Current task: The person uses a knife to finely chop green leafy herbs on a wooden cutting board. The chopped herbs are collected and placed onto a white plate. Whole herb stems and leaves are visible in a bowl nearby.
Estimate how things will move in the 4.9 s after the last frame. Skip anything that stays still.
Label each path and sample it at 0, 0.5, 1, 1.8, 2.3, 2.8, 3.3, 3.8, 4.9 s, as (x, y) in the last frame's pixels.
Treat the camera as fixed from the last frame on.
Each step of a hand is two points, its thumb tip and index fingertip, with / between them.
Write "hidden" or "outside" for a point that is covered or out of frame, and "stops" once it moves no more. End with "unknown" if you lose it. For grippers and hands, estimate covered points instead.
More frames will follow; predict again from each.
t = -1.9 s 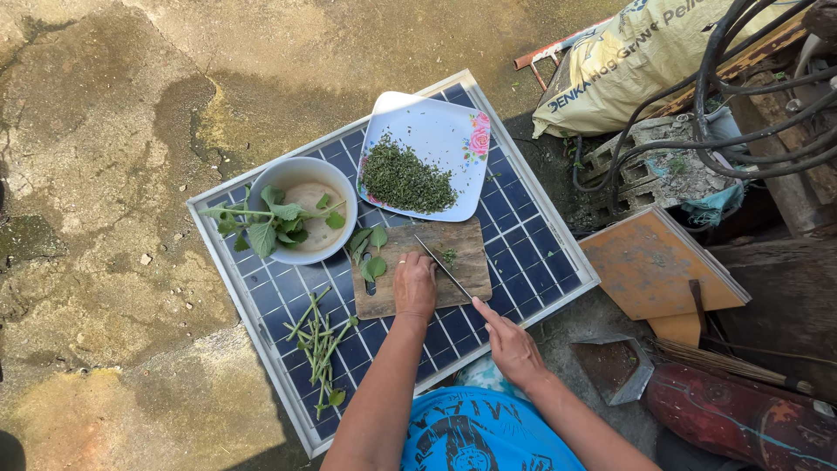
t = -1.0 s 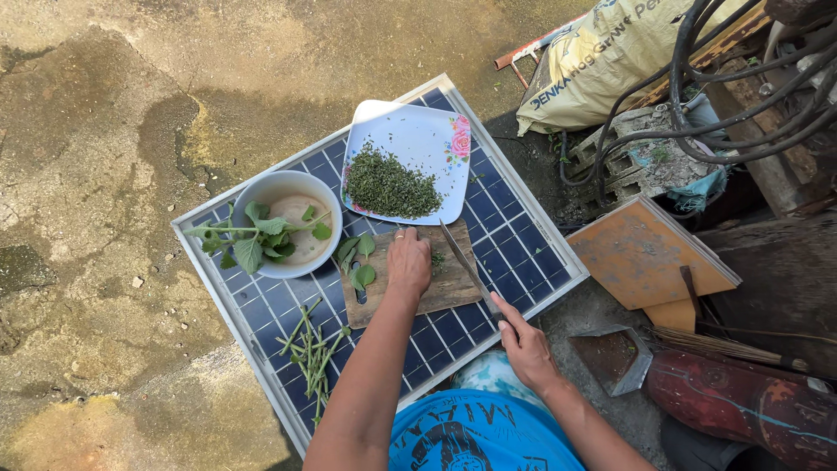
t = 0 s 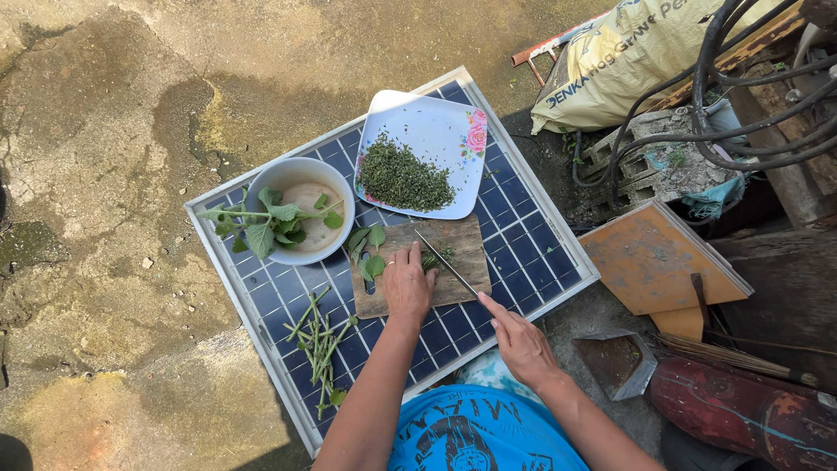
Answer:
left hand: (434, 274)/(416, 244) (425, 266)/(423, 259) (424, 267)/(425, 260) (422, 267)/(421, 260) stops
right hand: (495, 321)/(482, 290) (492, 320)/(475, 288) (489, 326)/(475, 294) (491, 329)/(476, 300) stops

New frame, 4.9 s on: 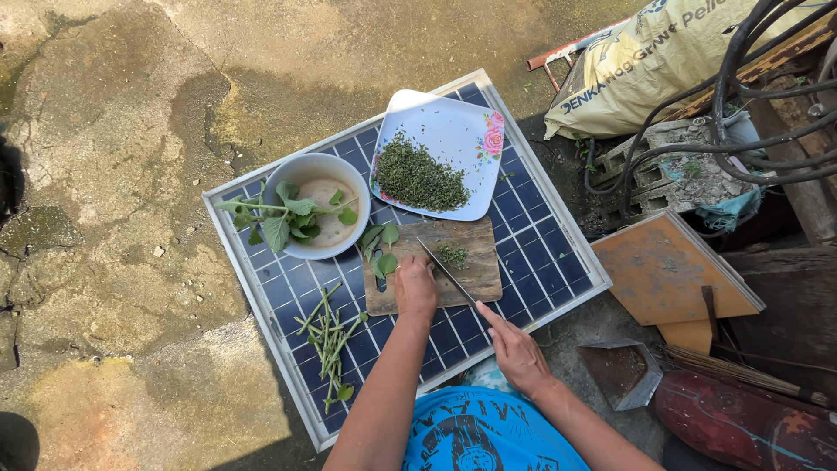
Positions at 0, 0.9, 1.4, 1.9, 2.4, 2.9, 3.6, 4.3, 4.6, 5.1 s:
right hand: (492, 330)/(480, 300) (497, 328)/(483, 299) (490, 328)/(477, 298) (493, 332)/(479, 302) (495, 336)/(481, 305) (476, 325)/(463, 295) (495, 330)/(483, 300) (483, 325)/(470, 295) (498, 325)/(486, 295) (495, 335)/(481, 304)

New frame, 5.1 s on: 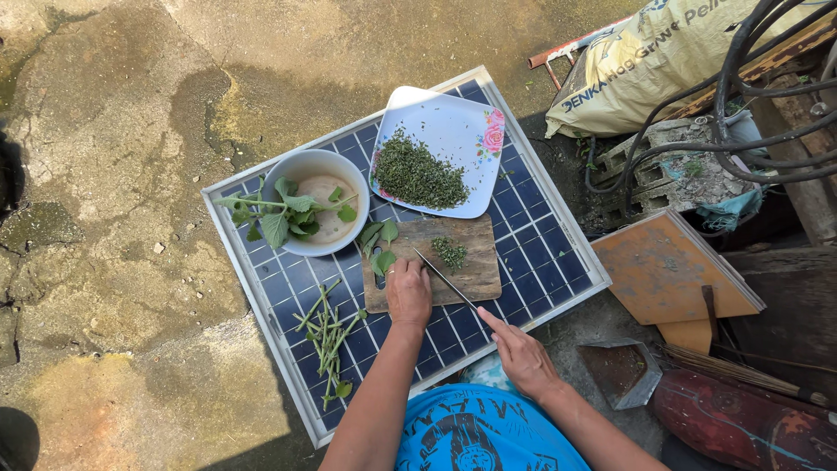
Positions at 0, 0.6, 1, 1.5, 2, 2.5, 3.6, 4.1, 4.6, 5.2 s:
kitchen knife with black handle: (463, 297) (470, 289) (464, 296) (462, 297) (499, 278) (490, 282) (468, 302) (465, 300) (469, 302) (490, 290)
left hand: (424, 270)/(422, 265) (425, 265)/(423, 263) (421, 281)/(421, 269) (422, 282)/(422, 266) (463, 264)/(450, 263) (442, 267)/(436, 267) (424, 278)/(415, 276) (423, 277)/(415, 275) (423, 276)/(417, 274) (424, 266)/(436, 241)
right hand: (495, 335)/(481, 304) (497, 330)/(485, 299) (497, 336)/(483, 304) (495, 336)/(480, 305) (518, 318)/(514, 287) (512, 322)/(504, 290) (503, 340)/(487, 308) (500, 339)/(483, 307) (505, 340)/(489, 310) (529, 332)/(517, 306)

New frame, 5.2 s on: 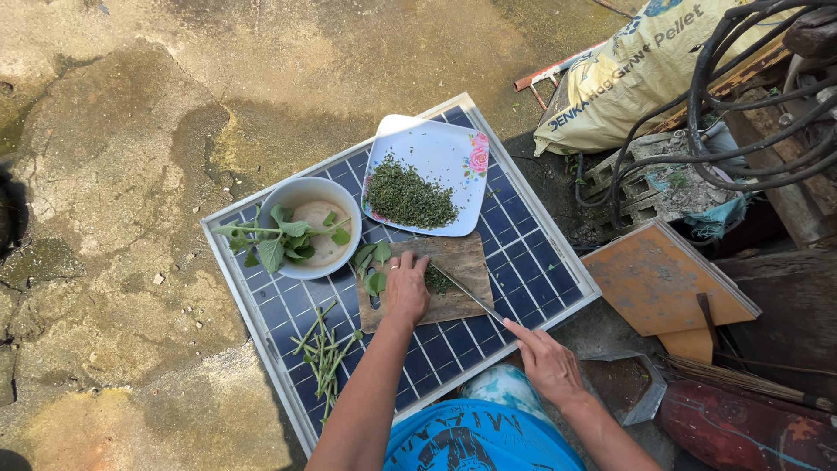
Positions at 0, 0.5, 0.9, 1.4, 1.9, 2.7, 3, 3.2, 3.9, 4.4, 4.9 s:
kitchen knife with black handle: (481, 304) (473, 312) (462, 323) (472, 251) (488, 280) (489, 308) (464, 310) (473, 300) (457, 321) (446, 326) (472, 263)
small batch of chopped herbs: (438, 279) (442, 282) (440, 287) (435, 211) stops
left hand: (416, 282)/(427, 257) (447, 299)/(433, 265) (438, 290)/(438, 276) (438, 217)/(430, 197) (407, 257)/(412, 247) (442, 318)/(422, 262) (411, 281)/(410, 263) (401, 286)/(400, 255) (424, 290)/(415, 268) (416, 288)/(419, 280) (424, 228)/(431, 202)
right hand: (521, 343)/(507, 318) (497, 351)/(490, 334) (485, 358)/(475, 340) (487, 279)/(486, 262) (521, 309)/(516, 293) (515, 343)/(507, 332) (488, 343)/(482, 332) (496, 325)/(492, 316) (480, 349)/(471, 343) (466, 353)/(459, 346) (486, 283)/(475, 285)

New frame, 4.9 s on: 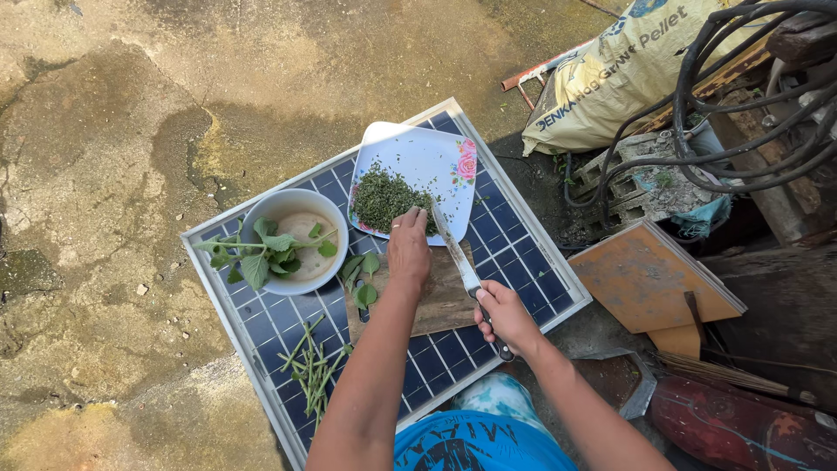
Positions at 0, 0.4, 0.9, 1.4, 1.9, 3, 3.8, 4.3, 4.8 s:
kitchen knife with black handle: (466, 271) (477, 248) (455, 292) stops
bunch of whole green leaves: (365, 296) (365, 296) (365, 297) (365, 300) (425, 311) (432, 317) (449, 306) (449, 312) (444, 311)
left hand: (416, 236)/(424, 209) (409, 238)/(405, 231) (356, 296)/(350, 294) (366, 308)/(348, 299) (420, 317)/(418, 302) (414, 317)/(414, 305) (434, 320)/(428, 301) (447, 310)/(446, 304) (444, 313)/(441, 308)
right hand: (480, 292)/(469, 293) (492, 278)/(489, 260) (482, 322)/(480, 298) (475, 327)/(471, 301) (439, 325)/(439, 294) (449, 311)/(446, 309) (462, 307)/(459, 299) (455, 311)/(449, 306) (449, 314)/(447, 317)

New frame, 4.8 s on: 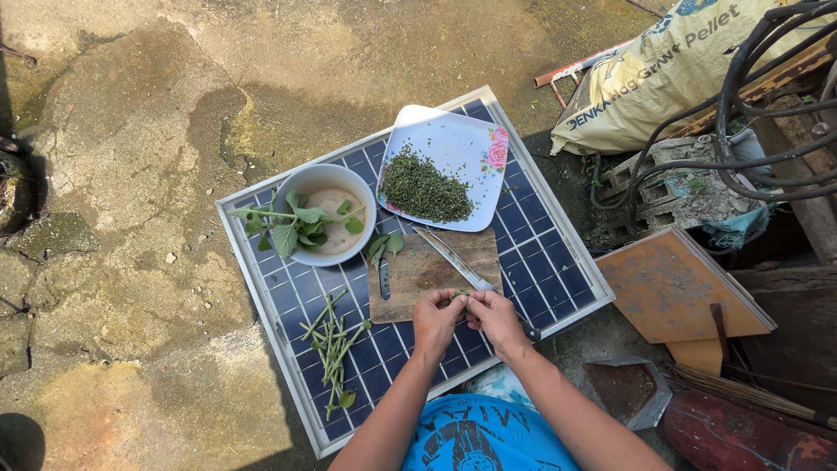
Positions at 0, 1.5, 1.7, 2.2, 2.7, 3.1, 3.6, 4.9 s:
kitchen knife with black handle: (472, 277) (472, 277) (472, 277) (472, 277) (478, 283) (477, 294) stops
bunch of whole green leaves: (462, 296) (442, 299) (446, 297) (446, 288) (445, 276) stops
left hand: (462, 296)/(459, 292) (423, 286)/(425, 275) (439, 292)/(427, 268) (449, 292)/(434, 269) (440, 275)/(437, 261) (435, 268)/(443, 266) stops
right hand: (466, 299)/(464, 302) (457, 299)/(455, 296) (454, 297)/(453, 295) (464, 293)/(462, 291) (503, 318)/(497, 296) (508, 340)/(494, 307) stops

